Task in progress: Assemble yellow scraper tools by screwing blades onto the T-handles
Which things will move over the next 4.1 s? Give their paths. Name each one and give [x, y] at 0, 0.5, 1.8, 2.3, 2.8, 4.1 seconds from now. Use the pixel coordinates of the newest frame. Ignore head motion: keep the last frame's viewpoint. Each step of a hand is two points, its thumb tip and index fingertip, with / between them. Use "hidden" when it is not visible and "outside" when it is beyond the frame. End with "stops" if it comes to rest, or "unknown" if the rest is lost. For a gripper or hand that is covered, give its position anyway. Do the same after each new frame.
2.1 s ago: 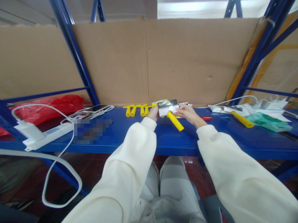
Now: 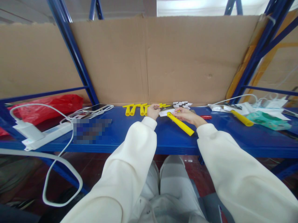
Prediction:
left hand: [160, 109]/[160, 106] [159, 109]/[160, 107] [161, 106]/[159, 104] [162, 110]/[161, 106] [163, 112]/[162, 107] [167, 115]/[169, 111]

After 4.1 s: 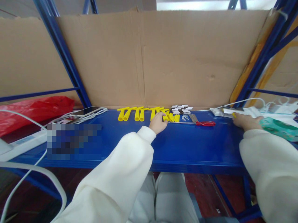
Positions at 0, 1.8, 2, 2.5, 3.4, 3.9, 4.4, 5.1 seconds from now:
yellow T-handle: [153, 114] [153, 114] [153, 114] [153, 114] [153, 114] [153, 114] [153, 114] [145, 116]
left hand: [165, 121]/[167, 116] [166, 121]/[171, 120] [166, 121]/[171, 121] [167, 126]/[171, 126] [152, 120]/[149, 115] [155, 120]/[152, 115] [154, 121]/[155, 116] [155, 121]/[155, 117]
right hand: [233, 117]/[231, 116] [209, 102]/[212, 96] [200, 109]/[201, 103] [195, 112]/[195, 107] [195, 114]/[192, 111] [193, 115]/[191, 112] stops

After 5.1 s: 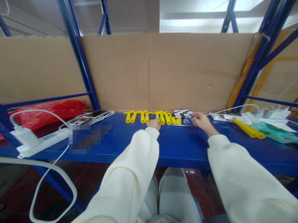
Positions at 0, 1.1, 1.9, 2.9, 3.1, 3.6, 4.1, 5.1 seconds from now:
yellow T-handle: [157, 115] hidden [162, 99] [184, 115] [184, 115] [181, 117] [175, 119] [163, 120]
right hand: [194, 119]/[191, 116] [193, 119]/[191, 116] [192, 118]/[191, 116] [192, 113]/[192, 109] [191, 113]/[193, 108] [192, 108]/[189, 111] [182, 113]/[180, 114] [202, 122]/[200, 122]

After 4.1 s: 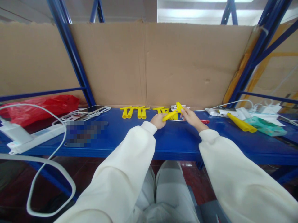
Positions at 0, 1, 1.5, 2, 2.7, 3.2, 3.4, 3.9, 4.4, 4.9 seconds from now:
yellow T-handle: [172, 114] [160, 115] stops
metal scraper blade: hidden [191, 116] [191, 116] [190, 116] [194, 112] [193, 111] [193, 112] [195, 112] [196, 112] [193, 101]
left hand: [164, 122]/[169, 116] [160, 119]/[157, 117] [161, 120]/[158, 117] stops
right hand: [179, 108]/[177, 109] [198, 118]/[196, 117] [194, 118]/[194, 120] [190, 118]/[194, 118] [198, 114]/[199, 115] [197, 112]/[197, 112] [196, 113]/[196, 112] [195, 115]/[199, 113] [200, 116]/[201, 113] [199, 103]/[200, 99]

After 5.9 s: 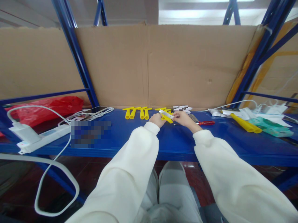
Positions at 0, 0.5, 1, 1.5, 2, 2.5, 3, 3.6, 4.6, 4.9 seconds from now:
yellow T-handle: [164, 117] [164, 117] [164, 117] [165, 117] [165, 117] [165, 117] [166, 119] [169, 121] [168, 116] [167, 115]
metal scraper blade: [167, 115] [167, 116] [170, 115] [171, 115] [172, 114] [172, 114] [172, 119] [177, 122] [174, 114] [172, 113]
left hand: [165, 120]/[163, 119] [165, 121]/[163, 119] [166, 120]/[164, 117] [166, 120]/[165, 116] [168, 120]/[167, 117] [167, 119]/[167, 111] [167, 122]/[171, 119] [171, 124]/[176, 120] [168, 119]/[173, 114] [166, 118]/[171, 113]
right hand: [173, 119]/[171, 117] [173, 120]/[173, 123] [172, 119]/[173, 122] [173, 120]/[174, 122] [172, 118]/[173, 120] [170, 117]/[174, 119] [171, 119]/[174, 121] [171, 113]/[176, 117] [170, 110]/[174, 115] [169, 114]/[173, 118]

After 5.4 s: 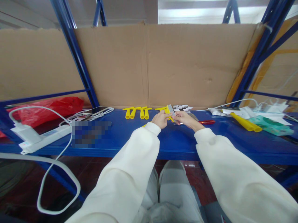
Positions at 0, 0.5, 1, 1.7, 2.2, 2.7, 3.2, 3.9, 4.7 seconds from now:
yellow plastic clamp plate: hidden [178, 117] [178, 117] [177, 116] [180, 114] [185, 108] [184, 117] [175, 116] [173, 118]
right hand: [168, 116]/[174, 118] [180, 114]/[180, 116] [178, 119]/[181, 119] [181, 118]/[181, 116] [185, 115]/[185, 115] [192, 104]/[190, 104] [180, 113]/[179, 112] [174, 114]/[174, 111] [173, 116]/[174, 113]

